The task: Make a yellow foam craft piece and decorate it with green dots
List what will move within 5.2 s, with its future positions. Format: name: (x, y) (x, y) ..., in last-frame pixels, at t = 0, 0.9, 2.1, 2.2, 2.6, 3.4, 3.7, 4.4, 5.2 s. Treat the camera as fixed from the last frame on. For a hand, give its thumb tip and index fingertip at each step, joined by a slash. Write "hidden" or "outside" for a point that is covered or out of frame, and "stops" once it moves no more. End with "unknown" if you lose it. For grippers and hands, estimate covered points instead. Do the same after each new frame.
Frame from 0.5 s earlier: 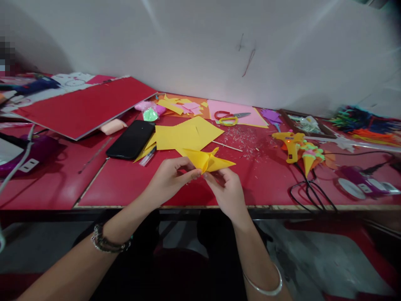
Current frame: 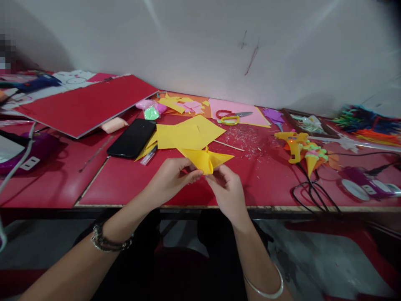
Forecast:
yellow folded paper triangle: (206, 160) (194, 162) (197, 166) (197, 166) (201, 176) (207, 175) (210, 174) (204, 171) (206, 173)
left hand: (203, 174)/(199, 177) (204, 170)/(207, 165) (202, 165)/(190, 183) (201, 165)/(185, 183) (207, 182)/(190, 190) (200, 166)/(180, 179) (204, 171)/(190, 187) (197, 161)/(187, 186) (199, 168)/(188, 189)
right hand: (207, 173)/(204, 169) (204, 176)/(201, 173) (216, 169)/(223, 171) (218, 169)/(221, 169) (208, 175)/(204, 181) (206, 177)/(209, 187) (212, 173)/(206, 182) (197, 189)/(213, 153) (210, 177)/(206, 174)

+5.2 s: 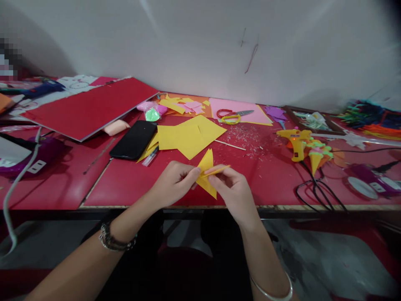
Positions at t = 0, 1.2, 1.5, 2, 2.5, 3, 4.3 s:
yellow folded paper triangle: (207, 173) (204, 171) (209, 170) (214, 168) (215, 181) (218, 180) (216, 162)
left hand: (200, 168)/(190, 189) (202, 165)/(196, 180) (202, 168)/(199, 189) (211, 178)/(206, 193) (211, 189)/(203, 204) (213, 188)/(205, 203) (204, 170)/(205, 187)
right hand: (211, 177)/(207, 174) (214, 183)/(197, 178) (210, 181)/(205, 181) (214, 173)/(223, 162) (210, 177)/(207, 183) (219, 169)/(210, 183) (220, 165)/(215, 181)

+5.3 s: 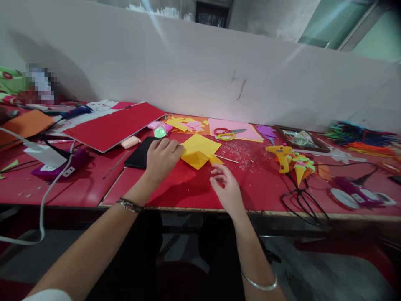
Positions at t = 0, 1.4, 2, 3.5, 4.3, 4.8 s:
yellow paper sheet: (196, 152) (206, 187) (206, 172) (208, 182) stops
left hand: (180, 151)/(181, 151) (196, 201)/(205, 180) (192, 170)/(192, 182) (202, 194)/(206, 175) unknown
right hand: (213, 178)/(214, 164) (219, 195)/(216, 198) (232, 171)/(229, 153) (216, 180)/(217, 185) stops

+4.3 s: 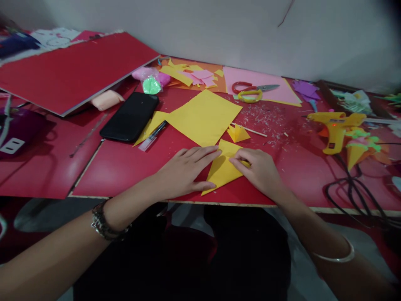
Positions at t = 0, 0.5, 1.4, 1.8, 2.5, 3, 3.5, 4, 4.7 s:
yellow paper sheet: (224, 165) (224, 165) (225, 165) (225, 165) (227, 165) (233, 164) stops
right hand: (231, 159)/(237, 165) (230, 159)/(237, 165) (233, 158)/(239, 166) (233, 158)/(239, 165) (236, 161)/(234, 158) (228, 203)/(208, 195) (239, 196)/(216, 191) (265, 184)/(242, 176) (280, 172)/(265, 163)

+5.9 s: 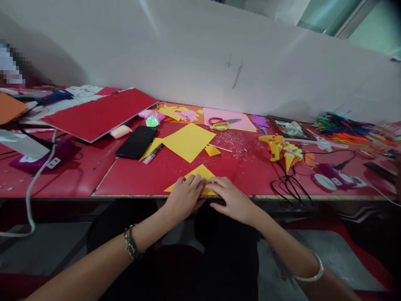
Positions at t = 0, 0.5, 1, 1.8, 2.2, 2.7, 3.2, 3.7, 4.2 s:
yellow paper sheet: (199, 179) (205, 180) (204, 194) (204, 179) (204, 176) stops
left hand: (203, 196)/(205, 180) (199, 195)/(202, 192) (187, 200)/(194, 197) (195, 193)/(198, 187) (196, 184)/(188, 185) (192, 182)/(181, 185) (187, 186)/(204, 186) (175, 186)/(193, 185) (173, 188)/(189, 185)
right hand: (211, 204)/(203, 187) (212, 200)/(207, 193) (216, 202)/(202, 194) (211, 190)/(206, 187) (206, 183)/(211, 184) (207, 179)/(214, 183) (207, 179)/(213, 182) (207, 179)/(211, 179) (213, 188)/(197, 183)

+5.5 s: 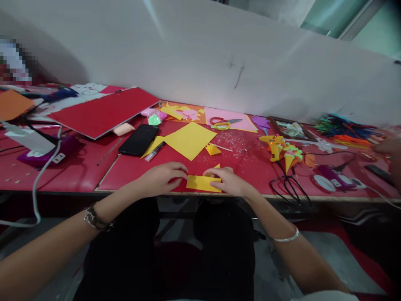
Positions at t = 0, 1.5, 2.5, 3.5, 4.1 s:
yellow paper sheet: (206, 181) (216, 178) (217, 179) (213, 177) (204, 170)
yellow paper strip: hidden (218, 168) (221, 170) (224, 152) (173, 127)
left hand: (182, 178)/(190, 181) (211, 176)/(209, 165) (212, 176)/(210, 163) (214, 163)/(211, 171) (169, 133)/(166, 139)
right hand: (211, 182)/(205, 175) (221, 169)/(217, 169) (225, 176)/(221, 174) (224, 164)/(219, 160) (208, 180)/(211, 161)

